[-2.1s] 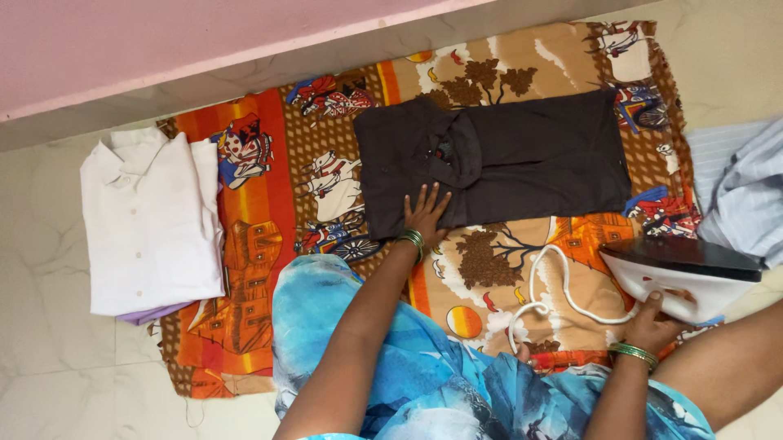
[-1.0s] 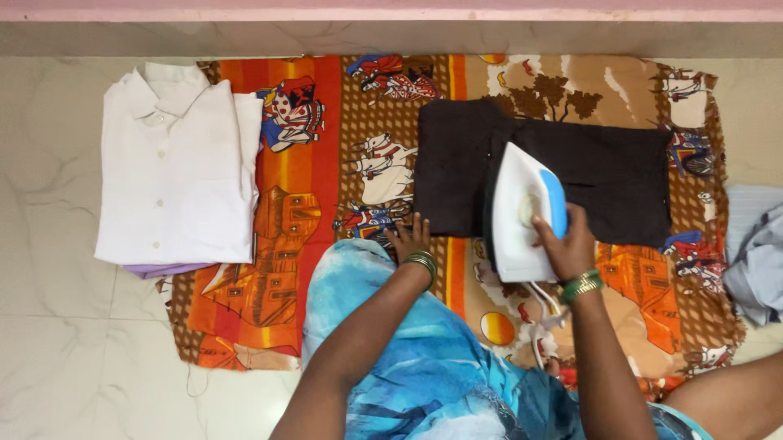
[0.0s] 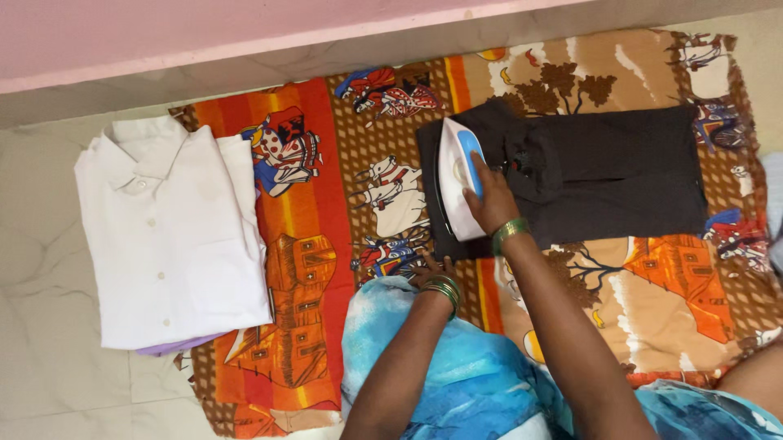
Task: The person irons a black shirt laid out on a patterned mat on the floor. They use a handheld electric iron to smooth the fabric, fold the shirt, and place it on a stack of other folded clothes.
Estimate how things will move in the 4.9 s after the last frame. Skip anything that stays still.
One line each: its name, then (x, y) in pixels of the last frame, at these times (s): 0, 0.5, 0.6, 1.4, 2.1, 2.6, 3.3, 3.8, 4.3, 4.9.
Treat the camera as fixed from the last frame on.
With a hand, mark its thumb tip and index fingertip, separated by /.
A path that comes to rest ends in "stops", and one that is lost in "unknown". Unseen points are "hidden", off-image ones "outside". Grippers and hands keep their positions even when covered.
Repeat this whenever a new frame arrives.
white and blue electric iron: (462, 180) (489, 163) (489, 158) (519, 205) (549, 209) (535, 214) (540, 221) (534, 216) (514, 194) (527, 194)
left hand: (458, 292)/(445, 255) (455, 299)/(444, 257) (454, 303)/(444, 257) (448, 296)/(442, 257) (443, 299)/(439, 259) (445, 301)/(442, 263) (448, 300)/(438, 262) (450, 303)/(441, 263) (456, 301)/(445, 264) (489, 222)/(466, 186)
right hand: (468, 195)/(477, 153) (488, 176)/(504, 137) (489, 171)/(505, 131) (517, 215)/(536, 178) (550, 218)/(573, 182) (537, 228)/(540, 190) (545, 236)/(566, 200) (539, 228)/(560, 191) (516, 206)/(537, 169) (531, 207)/(556, 174)

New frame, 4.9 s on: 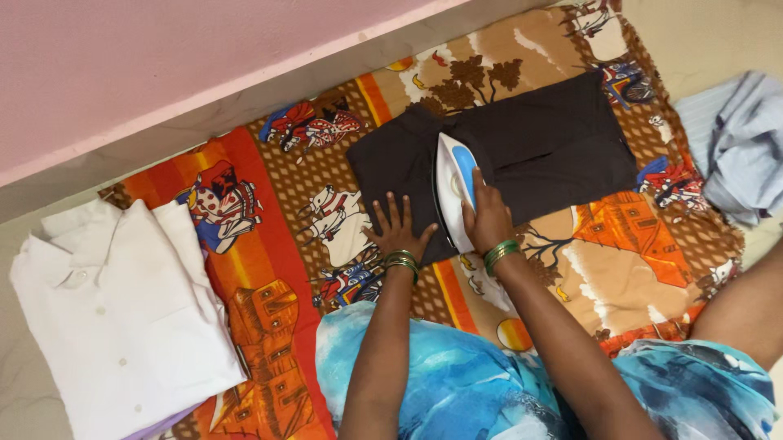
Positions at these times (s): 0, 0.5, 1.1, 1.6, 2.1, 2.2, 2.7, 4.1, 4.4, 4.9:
white and blue electric iron: (458, 192) (494, 206) (518, 247) (531, 276) (702, 274) (739, 297) (758, 306) (697, 260) (706, 230) (706, 230)
black shirt: (494, 161) (494, 161) (494, 161) (494, 161) (494, 161) (494, 161) (494, 161) (488, 168) (460, 178) (481, 168)
left hand: (435, 226)/(405, 195) (439, 233)/(404, 197) (436, 232)/(402, 197) (441, 271)/(424, 241) (445, 287)/(431, 263) (446, 288)/(432, 264) (492, 258)/(468, 229) (404, 187)/(400, 170) (328, 205)/(307, 196) (411, 177)/(399, 151)
right hand: (465, 204)/(479, 167) (498, 216)/(513, 177) (517, 251)/(531, 212) (517, 257)/(536, 233) (656, 275)/(695, 256) (674, 292)/(716, 272) (679, 299)/(703, 274) (660, 284)/(689, 278) (630, 319)/(624, 314) (548, 270)/(543, 260)

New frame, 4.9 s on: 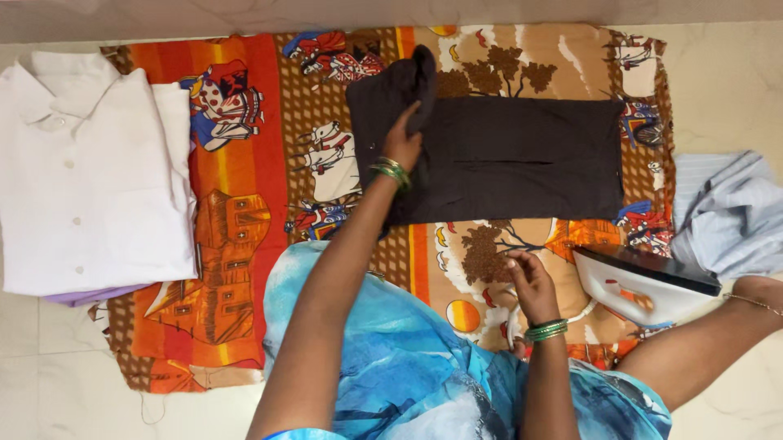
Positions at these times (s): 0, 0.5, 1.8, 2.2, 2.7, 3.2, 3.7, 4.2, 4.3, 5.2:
black shirt: (486, 153) (478, 147) (422, 167) (422, 167) (418, 167) (421, 166) (421, 172) (376, 160) (375, 160) (380, 153)
left hand: (418, 135)/(416, 104) (450, 156)/(431, 121) (274, 162)/(266, 153) (285, 173)/(280, 160) (283, 173)/(280, 160) (299, 170)/(296, 149) (298, 174)/(298, 154) (301, 174)/(302, 154) (300, 174)/(300, 153) (304, 171)/(304, 164)
right hand: (512, 266)/(510, 256) (507, 295)/(504, 285) (586, 145)/(621, 162) (585, 152)/(609, 158) (593, 148)/(623, 162) (592, 154)/(625, 151) (593, 156)/(612, 155) (413, 180)/(429, 140) (407, 192)/(417, 157) (394, 154)/(407, 126)

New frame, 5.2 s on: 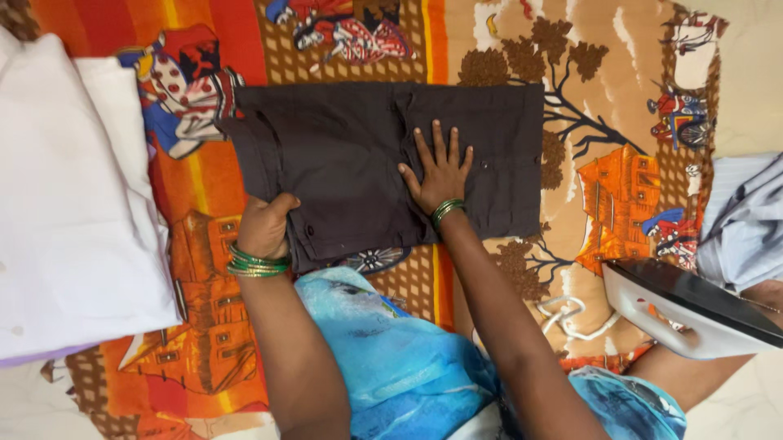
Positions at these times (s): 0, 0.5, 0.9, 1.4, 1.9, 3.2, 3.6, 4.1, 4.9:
white and blue electric iron: (688, 309) (688, 309) (688, 309) (688, 309) (622, 252) (475, 204) (468, 221) (449, 201) (522, 163)
black shirt: (391, 169) (384, 174) (376, 167) (372, 159) (389, 174) stops
left hand: (295, 198)/(294, 188) (286, 203)/(278, 168) (283, 202)/(280, 169) (291, 195)/(282, 143) (325, 170)/(270, 143) (425, 223)/(406, 151) (422, 224)/(406, 152) (414, 223)/(400, 151) (441, 236)/(431, 165)
right hand: (403, 166)/(419, 130) (417, 153)/(437, 124) (336, 206)/(337, 167) (626, 343)/(661, 350) (631, 265)/(653, 259) (479, 221)/(511, 189) (474, 244)/(506, 207) (456, 220)/(479, 176) (527, 171)/(562, 142)

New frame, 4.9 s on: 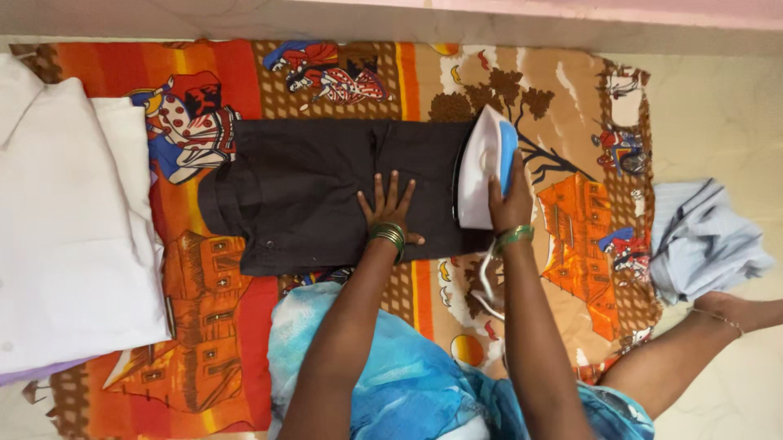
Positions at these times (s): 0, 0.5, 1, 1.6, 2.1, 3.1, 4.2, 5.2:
white and blue electric iron: (486, 169) (500, 233) (494, 216) (497, 267) (458, 220) (459, 234) (426, 191) (471, 201)
left hand: (424, 244)/(411, 180) (422, 242)/(404, 175) (412, 242)/(396, 175) (396, 237)/(374, 187) (397, 245)/(370, 191) (400, 255)/(367, 190) stops
right hand: (493, 176)/(519, 149) (505, 252)/(531, 225) (493, 233)/(513, 200) (504, 274)/(518, 247) (457, 226)/(453, 199) (466, 239)/(445, 220) (421, 188)/(430, 147) (466, 203)/(489, 165)

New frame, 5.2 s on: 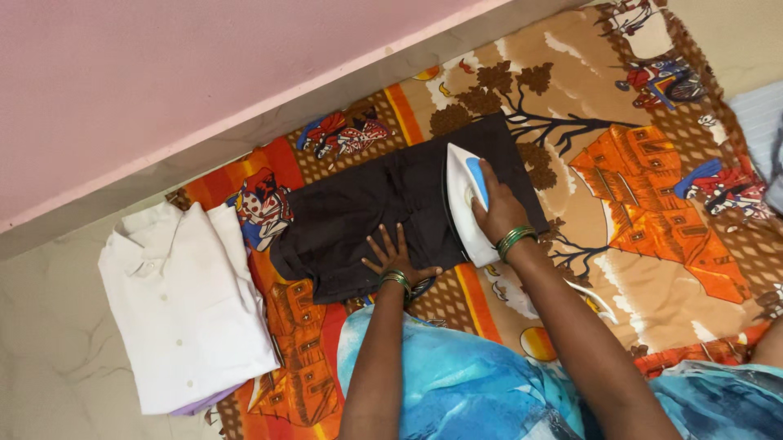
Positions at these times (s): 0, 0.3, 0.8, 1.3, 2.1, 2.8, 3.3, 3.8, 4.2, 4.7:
white and blue electric iron: (470, 203) (453, 209) (453, 161) (491, 203) (537, 262) (756, 242) (730, 278) (743, 291) (709, 284) (709, 284)
left hand: (442, 273)/(396, 223) (425, 226)/(399, 201) (428, 207)/(412, 185) (428, 208)/(411, 186) (430, 219)/(410, 196) (436, 268)/(422, 261) (384, 253)/(362, 271) (352, 244)/(352, 269) (341, 254)/(347, 262) (363, 268)/(356, 274)
right hand: (472, 205)/(479, 163) (454, 206)/(454, 169) (451, 158)/(459, 119) (493, 202)/(503, 164) (546, 266)/(561, 228) (752, 265)/outside (694, 306)/(741, 291) (683, 309)/(713, 295) (521, 308)/(522, 295) (366, 219)/(361, 201)

